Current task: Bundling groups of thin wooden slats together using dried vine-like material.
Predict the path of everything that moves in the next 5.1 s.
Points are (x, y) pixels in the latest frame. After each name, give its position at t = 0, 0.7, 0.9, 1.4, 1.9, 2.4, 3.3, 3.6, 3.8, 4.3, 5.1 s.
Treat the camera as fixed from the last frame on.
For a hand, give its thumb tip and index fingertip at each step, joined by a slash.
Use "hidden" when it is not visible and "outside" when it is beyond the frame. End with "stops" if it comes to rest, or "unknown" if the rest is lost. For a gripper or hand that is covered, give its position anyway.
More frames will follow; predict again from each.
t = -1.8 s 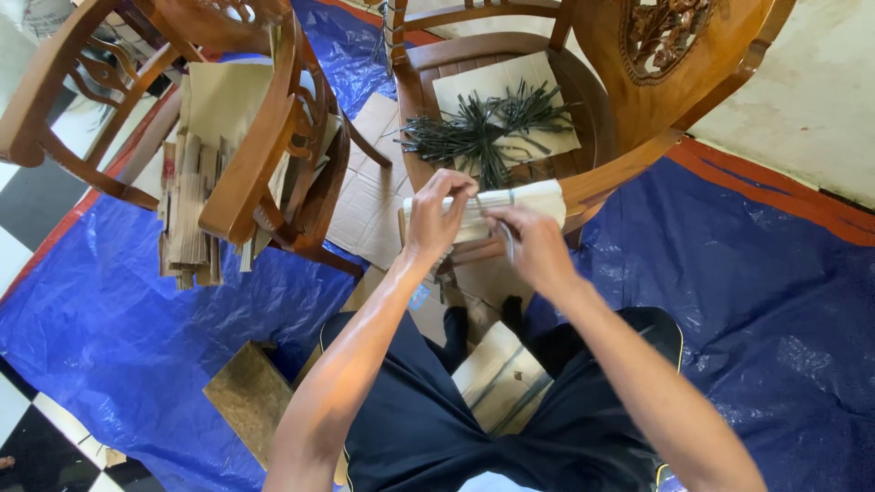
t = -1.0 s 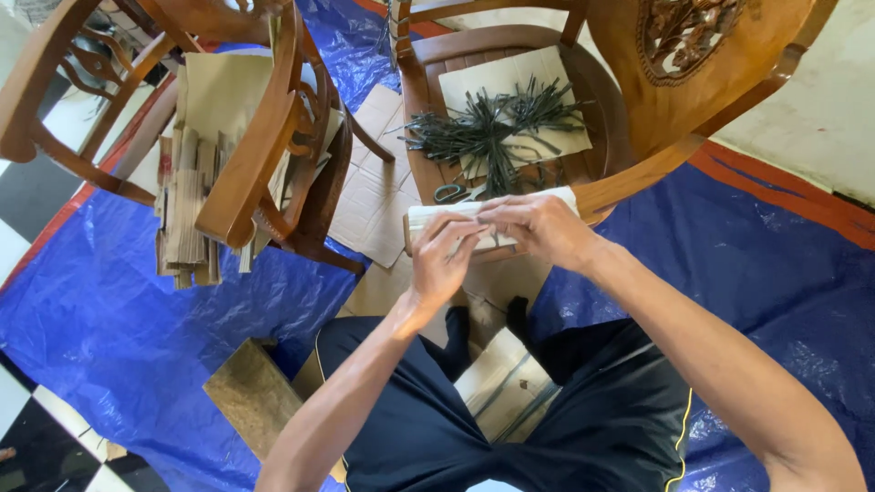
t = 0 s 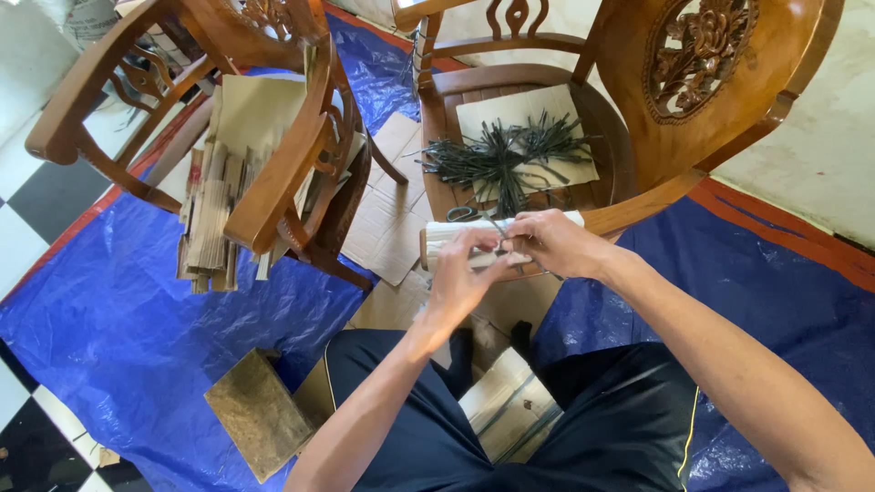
left hand: (512, 261)/(499, 245) (497, 267)/(487, 263) (516, 272)/(492, 249) (501, 264)/(487, 245) (501, 257)/(503, 249) (506, 284)/(501, 275) (503, 290)/(498, 285) (502, 288)/(497, 283) (501, 287)/(495, 284) (498, 263)/(489, 264) (501, 255)/(497, 242)
right hand: (506, 250)/(502, 242) (500, 254)/(500, 247) (506, 256)/(503, 252) (516, 263)/(512, 255) (523, 268)/(513, 257) (521, 239)/(525, 233) (508, 252)/(514, 237) (511, 258)/(505, 250) (514, 255)/(507, 246) stops

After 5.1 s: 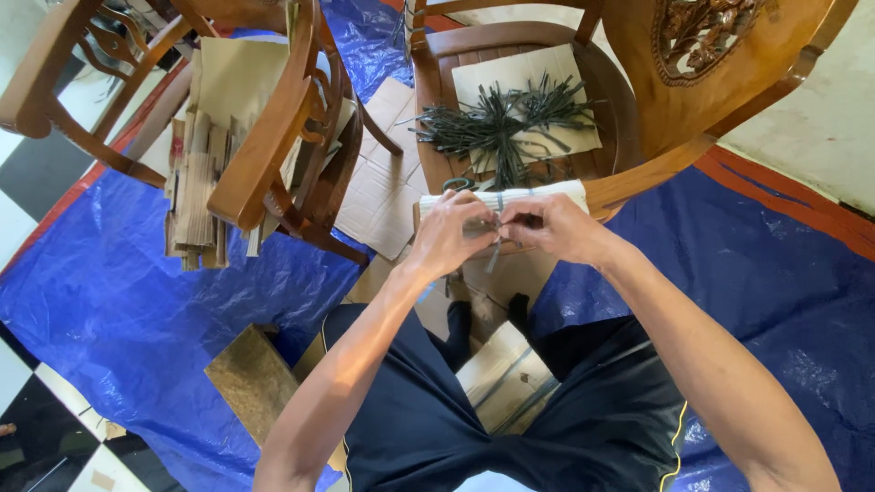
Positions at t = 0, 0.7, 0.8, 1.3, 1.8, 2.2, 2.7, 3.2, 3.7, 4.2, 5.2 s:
bunch of dark twine strips: (511, 126) (511, 126) (511, 126) (511, 126) (511, 126) (511, 126) (518, 122) (520, 127) (526, 100) (524, 108) (522, 106)
dark twine strip: (499, 221) (501, 221) (500, 220) (498, 218) (498, 219) (498, 213) (492, 202) stops
left hand: (494, 238)/(490, 224) (498, 237)/(489, 228) (497, 236)/(488, 226) (491, 227)/(497, 219) (488, 228)/(482, 218) (480, 216)/(481, 206) (466, 178)/(464, 182) (462, 177)/(457, 184) (462, 181)/(457, 188) (461, 113)/(459, 107) (468, 43)/(465, 48)
right hand: (507, 233)/(505, 228) (511, 239)/(505, 218) (506, 240)/(506, 222) (517, 240)/(510, 227) (522, 248)/(516, 237) (514, 253)/(520, 233) (525, 132)/(536, 134) (501, 146)/(520, 136) (513, 109)/(526, 99) (511, 120)/(516, 126) (509, 128)/(514, 115)

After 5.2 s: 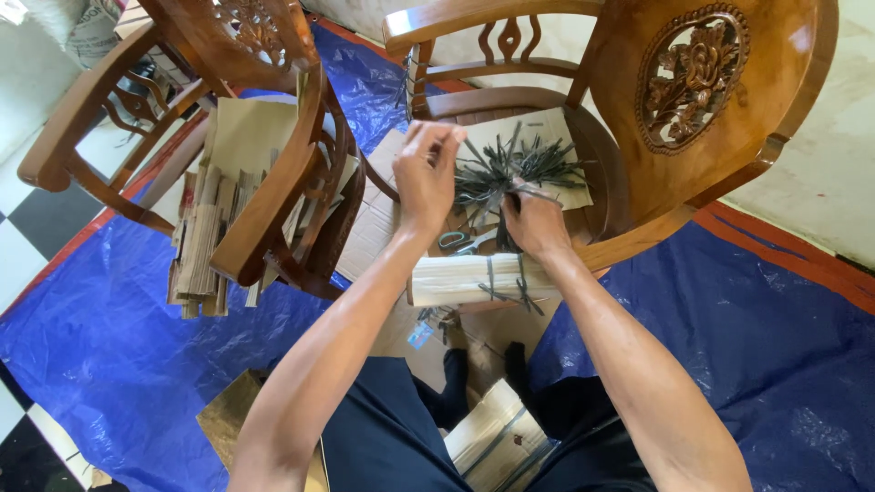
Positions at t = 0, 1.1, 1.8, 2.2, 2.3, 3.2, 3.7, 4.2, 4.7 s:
dark twine strip: (476, 153) (446, 168) (455, 347) (443, 319) (441, 315) (432, 333) (434, 322) stops
left hand: (461, 130)/(459, 133) (421, 141)/(421, 143) (453, 306)/(447, 246) (458, 307)/(450, 244) (459, 284)/(447, 243) (471, 245)/(449, 257) (454, 230)/(443, 249) (415, 281)/(423, 281) (432, 300)/(434, 298)
right hand: (503, 197)/(509, 184) (472, 199)/(448, 189) (472, 354)/(464, 349) (455, 298)/(448, 305) (454, 300)/(449, 302) (443, 287)/(434, 294) (440, 302)/(437, 298) stops

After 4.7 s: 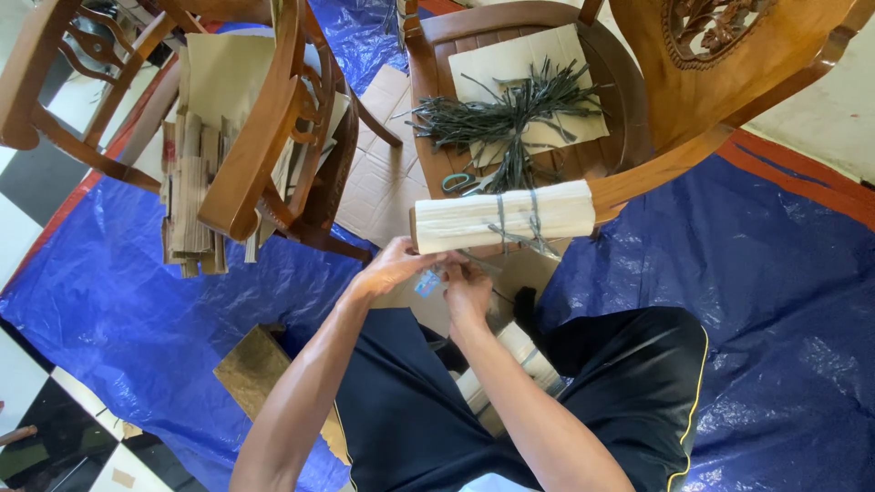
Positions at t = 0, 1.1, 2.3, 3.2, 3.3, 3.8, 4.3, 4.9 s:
dark twine strip: (446, 273) (429, 139) (456, 249) (463, 244) (462, 241) (465, 230) stops
left hand: (444, 257)/(446, 254) (436, 161)/(437, 159) (443, 273)/(449, 260) (461, 261)/(454, 251) (460, 261)/(453, 253) (460, 254)/(458, 244) (460, 251)/(460, 233) (467, 252)/(455, 246)
right hand: (450, 259)/(446, 255) (458, 279)/(451, 257) (476, 247)/(457, 232) (479, 263)/(470, 245) (489, 254)/(465, 239) (485, 260)/(476, 251) (494, 253)/(482, 242) (489, 256)/(475, 244)

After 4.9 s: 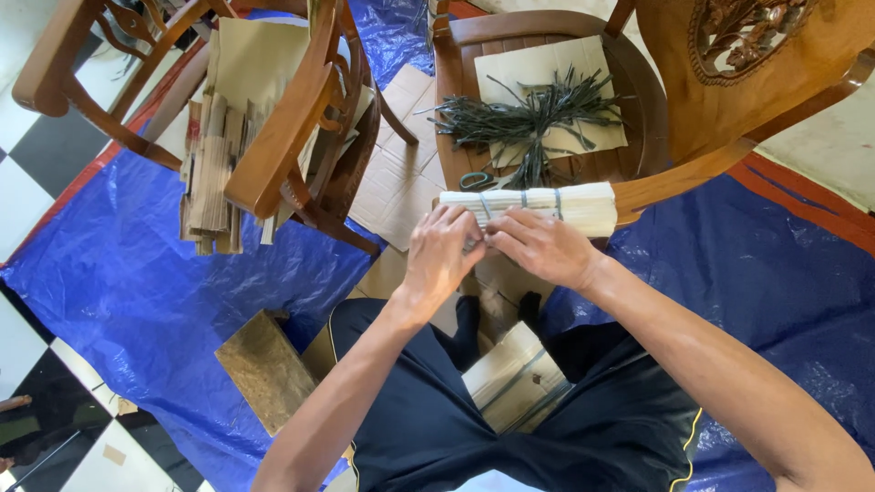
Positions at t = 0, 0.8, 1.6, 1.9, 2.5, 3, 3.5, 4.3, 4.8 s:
left hand: (482, 245)/(471, 238) (475, 259)/(464, 260) (476, 264)/(472, 265) (476, 271)/(470, 272) (468, 241)/(462, 243) (468, 240)/(471, 216) (473, 237)/(470, 211) (473, 232)/(473, 224) (469, 234)/(469, 226)
right hand: (503, 250)/(492, 236) (494, 221)/(498, 216) (483, 225)/(488, 223) (495, 240)/(481, 231) (479, 238)/(476, 229) (481, 237)/(480, 235) (485, 243)/(483, 233) (499, 243)/(487, 231) (493, 246)/(487, 235)

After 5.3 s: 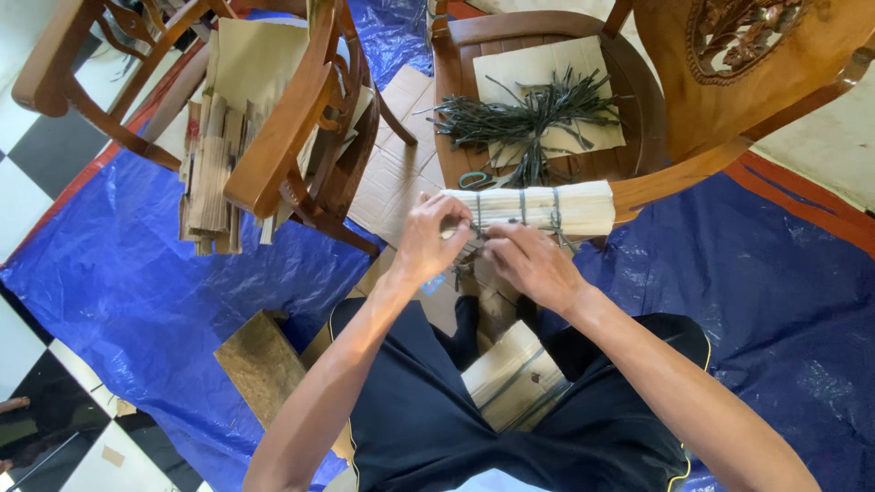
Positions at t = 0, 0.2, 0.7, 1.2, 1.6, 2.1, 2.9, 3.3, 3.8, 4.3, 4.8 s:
bunch of dark twine strips: (540, 116) (540, 116) (543, 121) (554, 134) (591, 98) (594, 101) (585, 104) (579, 103) (574, 105) (571, 106) (561, 110)
dark twine strip: hidden hidden hidden hidden hidden hidden hidden hidden (561, 70) outside (609, 222)
left hand: (463, 225)/(464, 221) (463, 195)/(465, 191) (464, 152)/(469, 173) (470, 158)/(474, 180) (470, 162)/(473, 175) (556, 69)/(557, 62) (569, 67)/(561, 62) (573, 83)/(567, 75) (562, 53)/(548, 60) outside (569, 52)/(564, 60)
right hand: (495, 261)/(492, 247) (520, 234)/(530, 208) (529, 146)/(531, 145) (526, 148)/(543, 149) (579, 110)/(588, 99) (586, 111)/(593, 106) (577, 124)/(592, 103) (573, 127)/(584, 113) (574, 131)/(581, 114) (567, 130)/(580, 114) (647, 103)/(663, 66)

